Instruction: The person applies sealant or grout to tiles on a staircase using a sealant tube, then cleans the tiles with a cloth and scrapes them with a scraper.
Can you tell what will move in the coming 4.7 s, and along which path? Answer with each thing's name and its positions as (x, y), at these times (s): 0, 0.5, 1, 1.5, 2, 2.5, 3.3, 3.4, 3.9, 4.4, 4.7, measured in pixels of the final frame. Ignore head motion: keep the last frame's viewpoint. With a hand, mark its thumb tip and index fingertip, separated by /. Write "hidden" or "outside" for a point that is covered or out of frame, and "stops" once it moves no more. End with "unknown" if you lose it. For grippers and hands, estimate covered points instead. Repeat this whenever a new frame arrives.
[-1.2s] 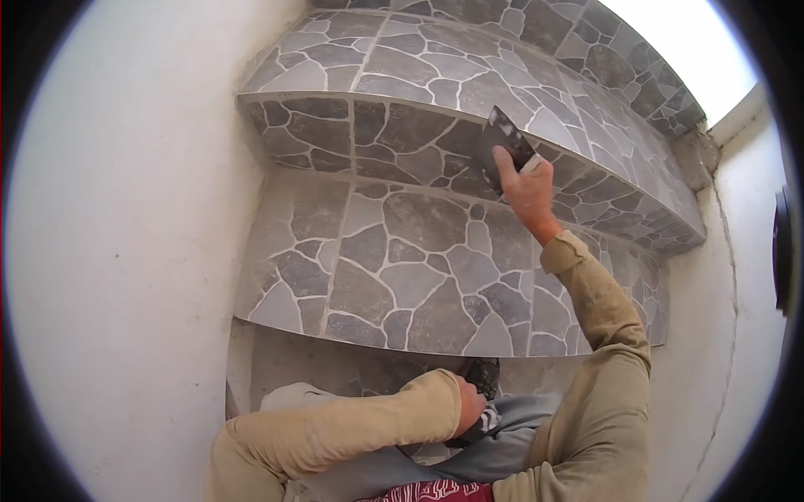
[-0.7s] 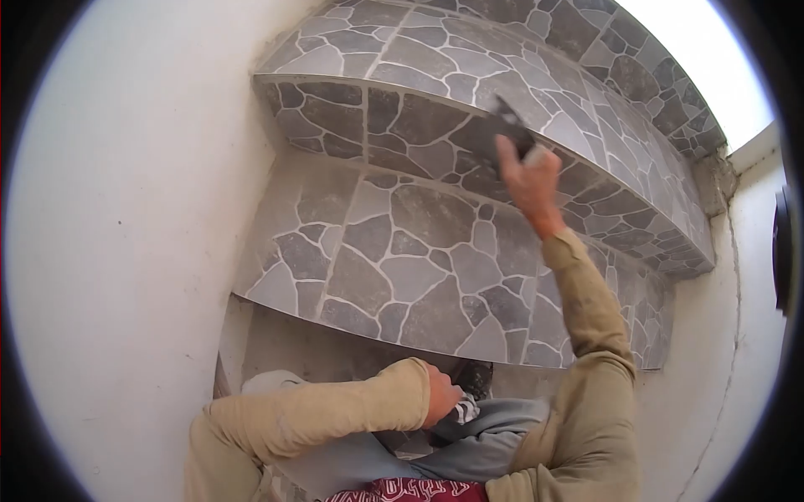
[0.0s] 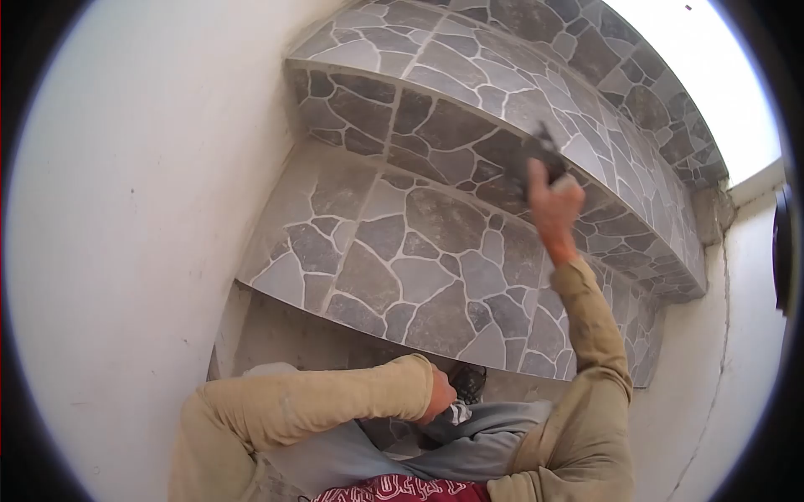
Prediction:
black flat scraper: (539, 156) (535, 150) (438, 103) (448, 108) (435, 103) (439, 104) (435, 105) (439, 104) (415, 103) (402, 95) (407, 95)
black and white cloth: (454, 417) (456, 436) (457, 417) (454, 408) (460, 411) (460, 413) (454, 407) (456, 404) stops
left hand: (424, 414)/(429, 401) (426, 428)/(430, 418) (424, 417)/(425, 403) (425, 411)/(425, 398) (432, 413)/(430, 400) (432, 416)/(432, 404) (421, 409)/(422, 398) (423, 407)/(425, 395) stops
right hand: (526, 156)/(530, 153) (523, 147)/(527, 147) (448, 115)/(454, 115) (439, 114)/(447, 120) (440, 115)/(448, 117) (432, 116)/(437, 118) (431, 115)/(441, 121) (428, 113)/(441, 120) (411, 107)/(420, 112) (401, 105)/(412, 111) (403, 106)/(412, 108)

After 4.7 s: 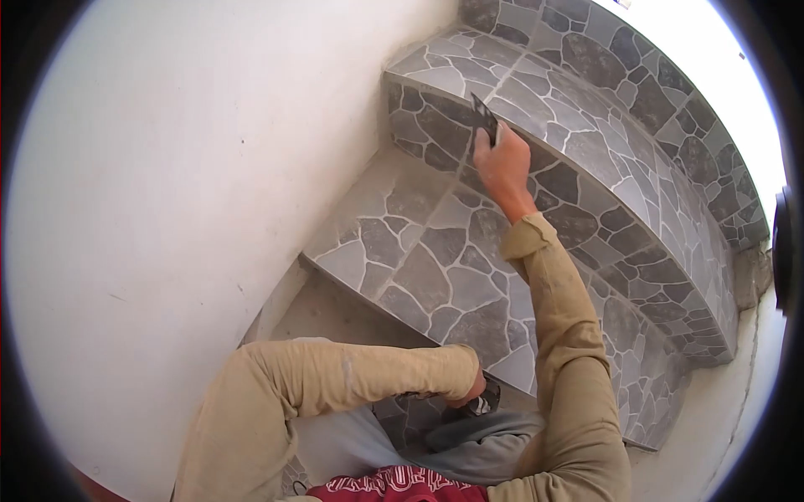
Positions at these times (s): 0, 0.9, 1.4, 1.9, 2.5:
black flat scraper: (485, 120) (519, 139) (517, 141) (504, 131) (498, 127)
black and white cloth: (477, 405) (484, 422) (479, 416) (483, 430) (478, 422)
left hand: (450, 402)/(452, 393) (455, 412)/(459, 406) stops
right hand: (480, 129)/(487, 132) (515, 150)/(521, 149) (508, 147)/(512, 142) (512, 145)/(517, 138) (503, 140)/(508, 136)

